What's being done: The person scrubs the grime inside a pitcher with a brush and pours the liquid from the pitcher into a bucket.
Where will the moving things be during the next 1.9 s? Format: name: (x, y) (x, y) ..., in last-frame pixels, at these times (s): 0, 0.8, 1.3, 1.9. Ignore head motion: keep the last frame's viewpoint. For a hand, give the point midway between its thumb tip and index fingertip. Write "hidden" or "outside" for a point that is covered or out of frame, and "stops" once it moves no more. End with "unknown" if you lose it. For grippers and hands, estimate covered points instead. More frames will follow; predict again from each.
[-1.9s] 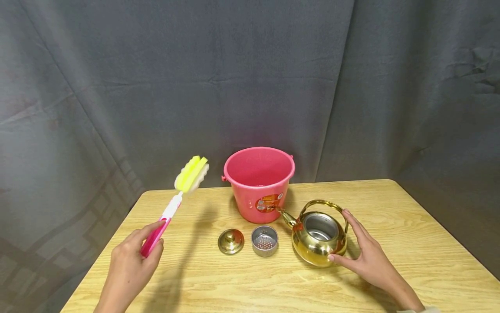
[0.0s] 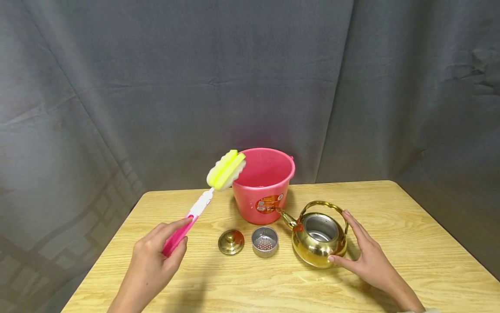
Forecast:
yellow sponge brush with pink handle: (204, 201) (219, 202) (224, 202) (230, 203)
left hand: (187, 233) (202, 235) (206, 235) (211, 236)

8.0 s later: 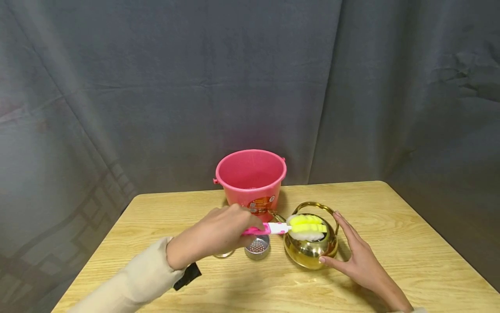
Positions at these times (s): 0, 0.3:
left hand: (256, 244) (263, 237)

